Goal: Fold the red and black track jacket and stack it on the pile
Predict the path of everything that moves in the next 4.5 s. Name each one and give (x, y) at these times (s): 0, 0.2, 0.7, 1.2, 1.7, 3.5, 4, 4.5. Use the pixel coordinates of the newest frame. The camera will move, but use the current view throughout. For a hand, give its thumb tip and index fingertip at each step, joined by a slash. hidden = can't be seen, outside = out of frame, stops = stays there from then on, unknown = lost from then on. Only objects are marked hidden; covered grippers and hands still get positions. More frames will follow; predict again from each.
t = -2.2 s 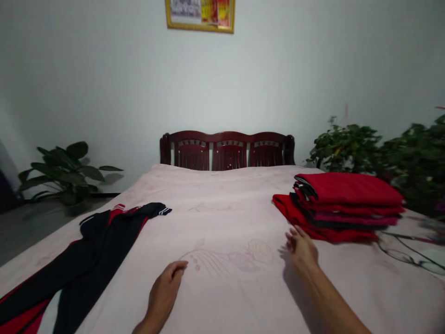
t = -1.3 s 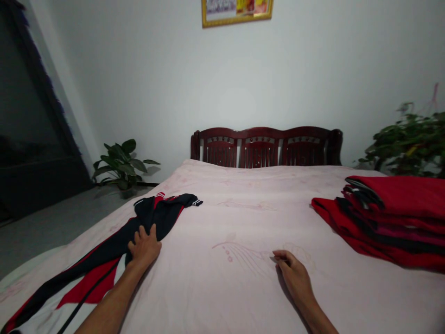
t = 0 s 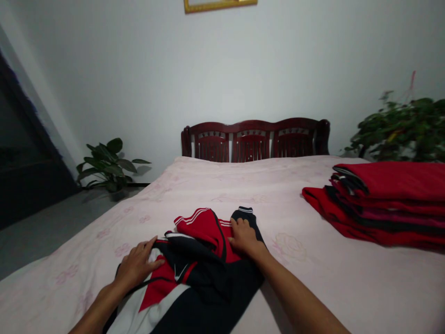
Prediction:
red and black track jacket: (195, 269) (196, 269) (237, 268) (238, 262) (235, 251) (237, 256) (239, 265) (237, 256)
left hand: (160, 258)/(156, 237) (159, 246)/(160, 239) (165, 250)/(162, 250) (161, 265)/(163, 255) (155, 232)/(159, 226) (169, 248)/(168, 226) (163, 248)/(161, 233) (171, 220)/(169, 220)
right hand: (230, 239)/(231, 221) (244, 234)/(242, 231) (329, 253)/(331, 254) (263, 206)/(256, 193) (279, 204)/(279, 204) (307, 244)/(305, 239) (325, 248)/(325, 246) (290, 217)/(289, 216)

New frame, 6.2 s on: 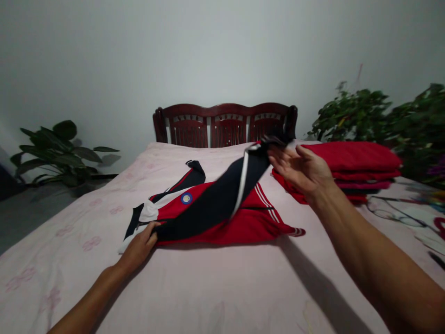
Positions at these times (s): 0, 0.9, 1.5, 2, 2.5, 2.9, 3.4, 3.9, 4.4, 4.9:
red and black track jacket: (209, 215) (209, 218) (211, 223) (211, 230) (209, 232) (209, 233) (204, 235) (206, 237) (208, 234) (208, 233)
left hand: (158, 232)/(162, 230) (139, 232)/(140, 239) (138, 244)/(146, 236) (123, 262)/(134, 256) (121, 261)/(129, 250) (169, 226)/(171, 216) (150, 229)/(151, 222) (144, 225)/(138, 230) (137, 225)/(132, 231) (146, 228)/(141, 220)

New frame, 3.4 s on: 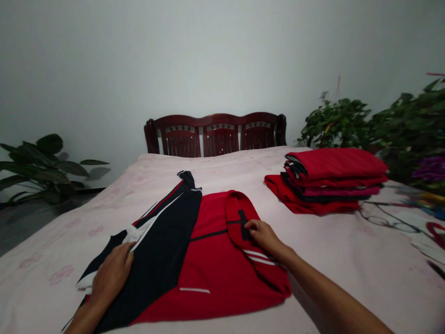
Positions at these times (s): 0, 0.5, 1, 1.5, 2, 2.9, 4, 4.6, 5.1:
red and black track jacket: (191, 254) (193, 257) (195, 252) (194, 252) (199, 255) (198, 248) (196, 254) (186, 260) (191, 266)
left hand: (129, 252)/(132, 243) (122, 248)/(115, 254) (114, 248)/(109, 255) (124, 252)/(120, 242) (131, 228)/(133, 229) (145, 216)/(141, 209) (139, 327)/(137, 328) outside outside
right hand: (249, 232)/(243, 228) (245, 215)/(249, 219) (267, 213)/(269, 216) (243, 254)/(242, 245) unknown

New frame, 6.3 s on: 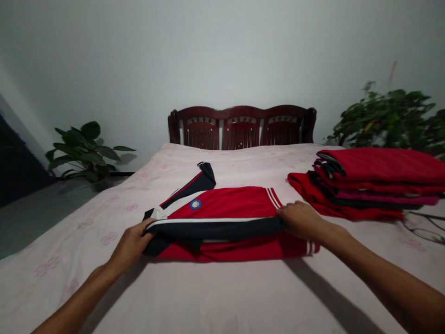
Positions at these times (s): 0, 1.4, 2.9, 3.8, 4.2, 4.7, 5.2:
left hand: (156, 230)/(162, 223) (143, 240)/(147, 238) (205, 241)/(205, 225) (193, 240)/(192, 225) unknown
right hand: (287, 220)/(283, 221) (292, 209)/(283, 205) (241, 247)/(238, 228) (289, 231)/(285, 220) (291, 230)/(286, 220) stops

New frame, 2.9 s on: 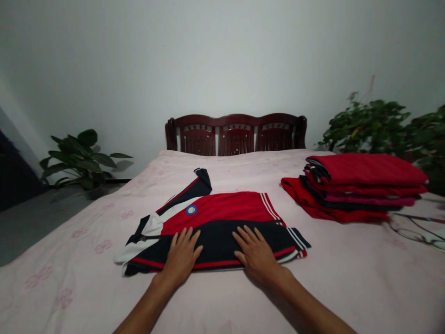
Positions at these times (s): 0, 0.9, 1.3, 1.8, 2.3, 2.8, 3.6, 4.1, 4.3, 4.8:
red and black track jacket: (214, 232) (214, 230) (214, 231) (214, 230) (214, 230) (214, 230) (221, 242) stops
left hand: (201, 246)/(201, 230) (188, 245)/(188, 230) unknown
right hand: (236, 251)/(232, 232) (282, 234)/(278, 224) (283, 233)/(279, 224) (284, 232)/(282, 225) (284, 232)/(282, 225) (282, 229)/(289, 222) (294, 220)/(293, 222) (267, 202)/(268, 202) (274, 201)/(272, 199) (252, 211)/(251, 203)

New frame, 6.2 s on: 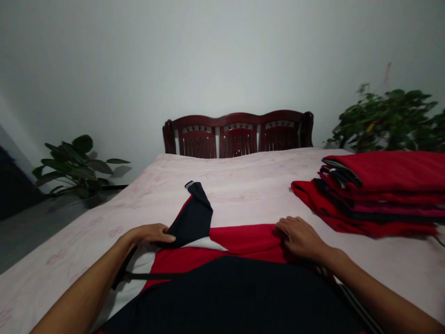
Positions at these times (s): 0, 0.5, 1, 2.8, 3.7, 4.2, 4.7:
red and black track jacket: (220, 274) (217, 274) (213, 271) (212, 274) (220, 282) (222, 284) (227, 286)
left hand: (176, 240)/(173, 245) (178, 235)/(178, 234) (166, 232)/(166, 222) (175, 272)/(189, 270) (159, 231)/(161, 229) unknown
right hand: (289, 238)/(281, 238) (224, 222)/(221, 214) (203, 214)/(206, 212) unknown

